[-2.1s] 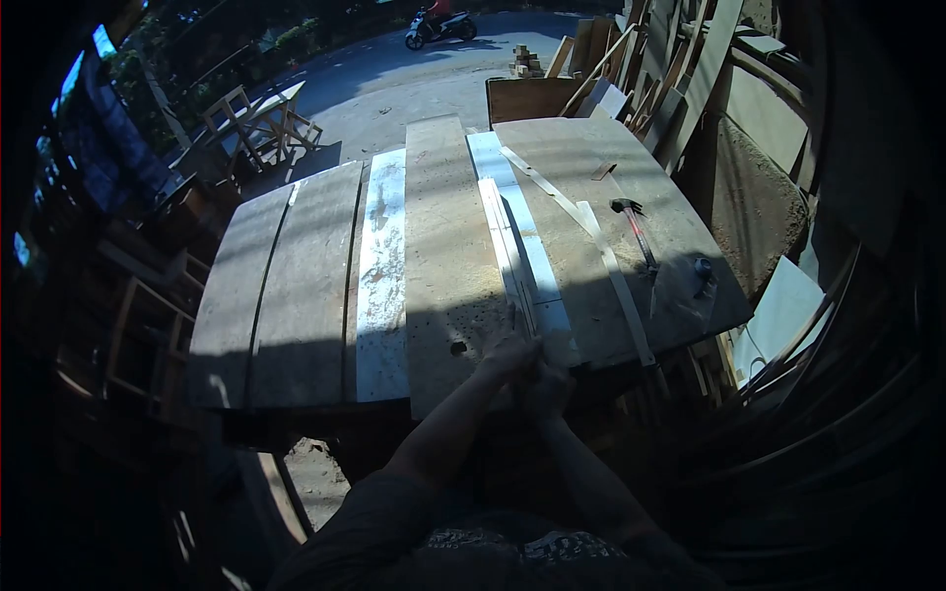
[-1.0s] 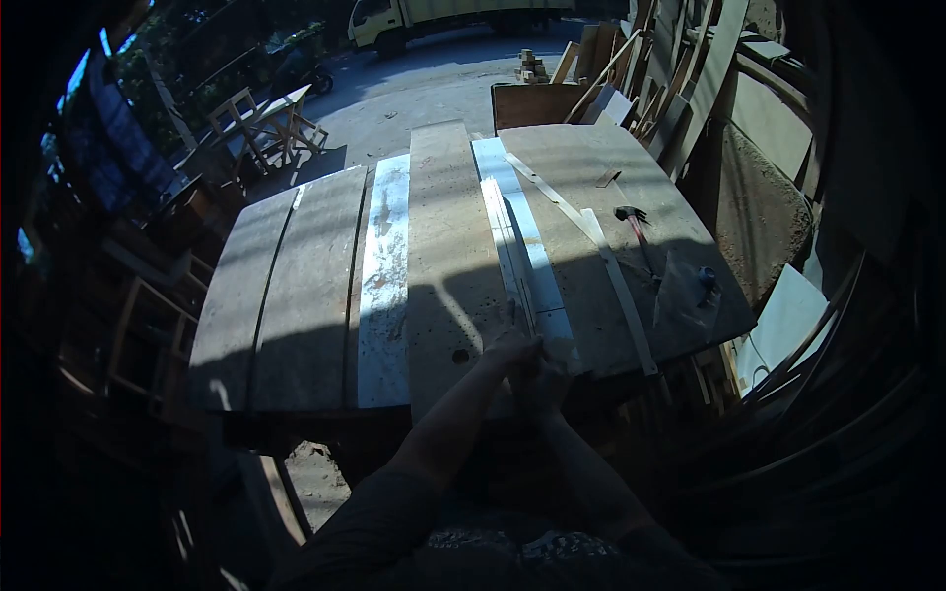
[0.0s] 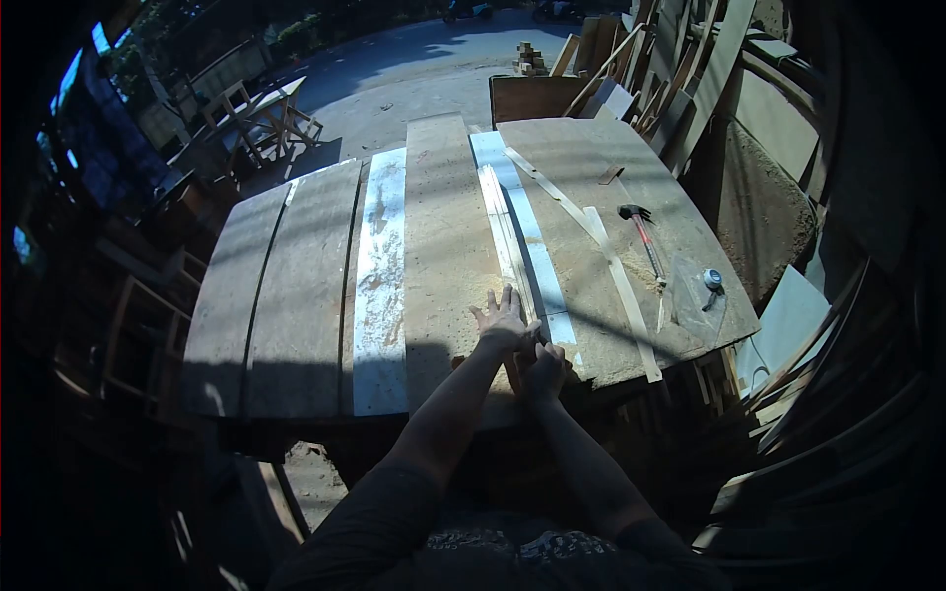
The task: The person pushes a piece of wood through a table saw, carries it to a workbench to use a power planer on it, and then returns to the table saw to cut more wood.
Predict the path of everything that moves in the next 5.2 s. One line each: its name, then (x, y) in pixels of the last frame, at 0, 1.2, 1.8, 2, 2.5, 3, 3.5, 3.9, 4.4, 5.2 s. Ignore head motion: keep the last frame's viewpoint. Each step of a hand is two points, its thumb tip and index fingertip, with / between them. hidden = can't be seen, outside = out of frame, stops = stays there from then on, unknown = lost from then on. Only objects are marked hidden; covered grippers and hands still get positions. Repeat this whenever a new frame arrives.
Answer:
long pale wooden board: (506, 251) (499, 233) (500, 236) (498, 235) (495, 231) (484, 273) (568, 422) (588, 454) (580, 447) (542, 400)
thin pale wooden slat: hidden (511, 236) (525, 238) (529, 242) (552, 246) stops
left hand: (538, 325)/(511, 291) (531, 291)/(505, 262) (522, 276)/(503, 257) unknown
right hand: (517, 351)/(532, 350) (531, 319)/(528, 318) (546, 307)/(546, 289) (547, 301)/(561, 294) (513, 301)/(529, 289) (538, 418)/(559, 402) (586, 555)/(607, 531) (605, 573)/(620, 566) (596, 564)/(601, 551) (566, 510)/(575, 490)

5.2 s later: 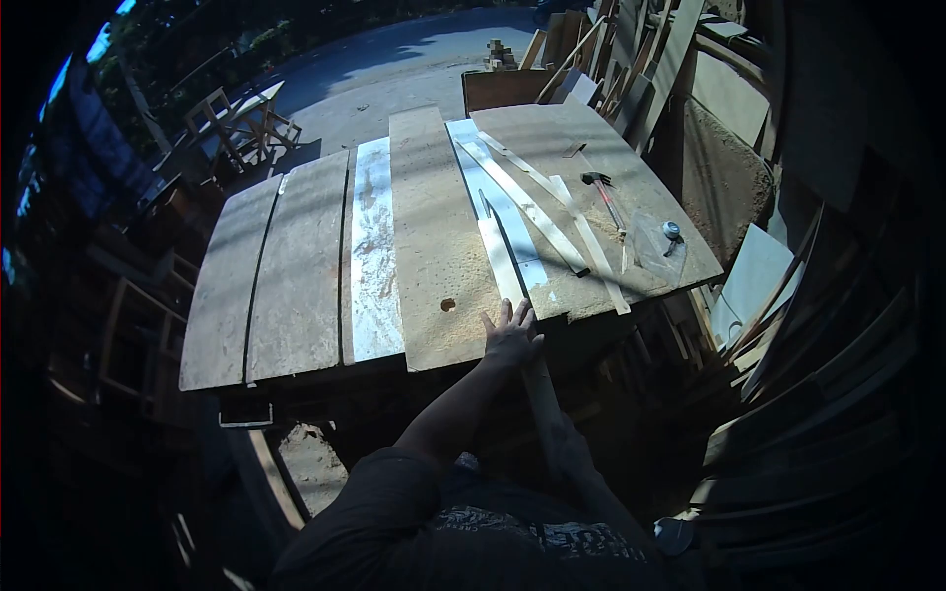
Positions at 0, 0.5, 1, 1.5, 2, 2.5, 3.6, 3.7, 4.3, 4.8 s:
long pale wooden board: (522, 325) (519, 312) (514, 295) (510, 282) (506, 273) (504, 265) (499, 249) (499, 249) (496, 241) (496, 241)
left hand: (542, 339)/(530, 309) (539, 327)/(526, 297) (531, 309)/(521, 280) (534, 298)/(519, 270) (538, 322)/(510, 292) (534, 312)/(507, 283) (526, 296)/(500, 266) stops
right hand: (556, 425)/(561, 410) (551, 411)/(556, 400) (544, 390)/(549, 378) (538, 379)/(545, 369) (531, 367)/(537, 356) (531, 354)/(536, 352) (521, 330)/(536, 314) (520, 329)/(536, 313) (513, 309)/(525, 307) (509, 328)/(534, 316)

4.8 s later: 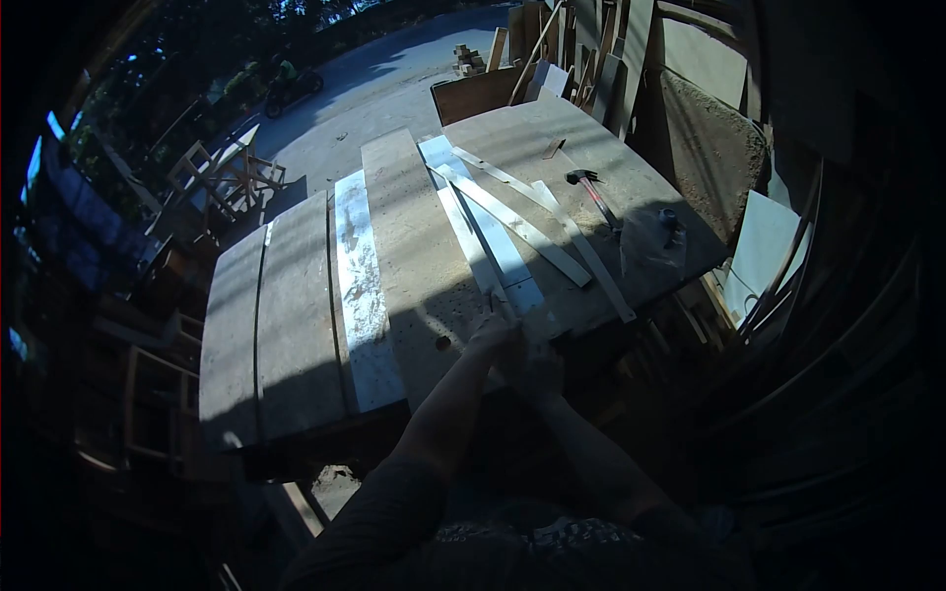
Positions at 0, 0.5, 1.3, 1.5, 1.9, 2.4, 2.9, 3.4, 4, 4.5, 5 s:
long pale wooden board: (480, 270) (480, 270) (473, 257) (472, 255) (471, 250) (464, 234) (517, 211) (573, 356) (528, 373) (521, 357) (515, 343)
right hand: (508, 361)/(533, 344) (506, 357)/(527, 339) (504, 341)/(518, 327) (507, 333)/(517, 324) (508, 321)/(516, 314) (502, 323)/(512, 314) (523, 367)/(526, 361) (673, 439)/(683, 421) (577, 465)/(579, 444) (569, 448)/(570, 430) (563, 433)/(565, 418)

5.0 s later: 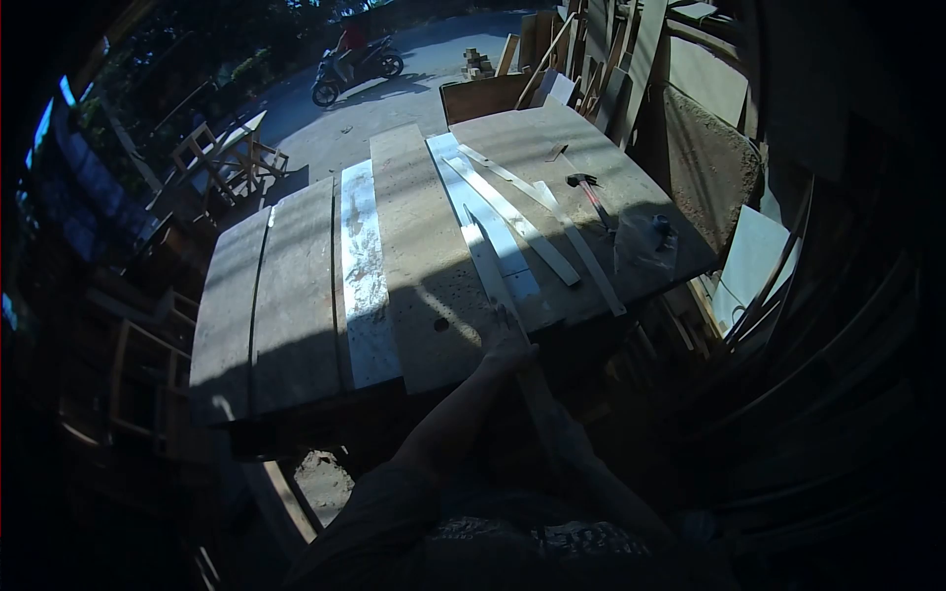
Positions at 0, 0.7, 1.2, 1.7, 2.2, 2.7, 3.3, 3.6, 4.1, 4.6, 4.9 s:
long pale wooden board: (511, 325) (508, 318) (494, 295) (493, 295) (497, 296) (495, 288) (493, 279) (490, 271) (484, 260) (486, 265) (482, 257)
left hand: (539, 345)/(506, 312) (532, 335)/(503, 302) (527, 326)/(500, 298) (528, 330)/(499, 301) (537, 354)/(507, 316) unknown
right hand: (553, 414)/(555, 401) (555, 421)/(552, 417) (551, 417)/(550, 418) (550, 408)/(547, 410) (542, 404)/(544, 401) (533, 395)/(539, 383) (526, 367)/(534, 374) (523, 362)/(533, 365) (518, 346)/(530, 352) (515, 349)/(535, 341) (509, 355)/(530, 350)

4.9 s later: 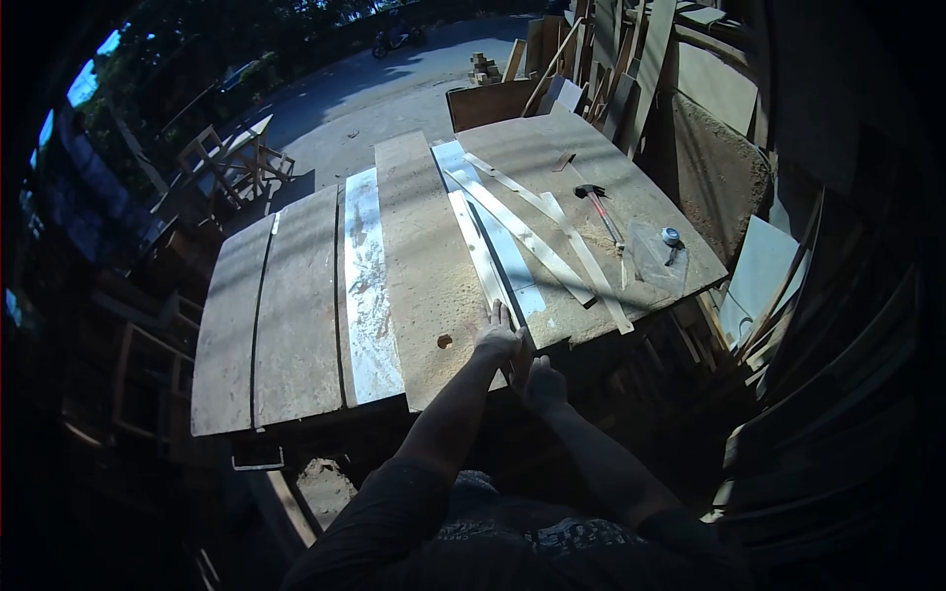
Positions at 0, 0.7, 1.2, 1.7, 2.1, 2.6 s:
long pale wooden board: (486, 273) (479, 259) (478, 251) (470, 237) (468, 227) (469, 225)
left hand: (524, 329)/(503, 305) (519, 312)/(494, 288) (517, 301)/(491, 278) (501, 294)/(473, 275) (493, 270)/(500, 272) (487, 254)/(497, 261)
right hand: (513, 375)/(534, 369) (505, 353)/(527, 343) (512, 339)/(522, 333) (513, 304)/(519, 312) (493, 280)/(505, 275) (524, 262)/(524, 272)

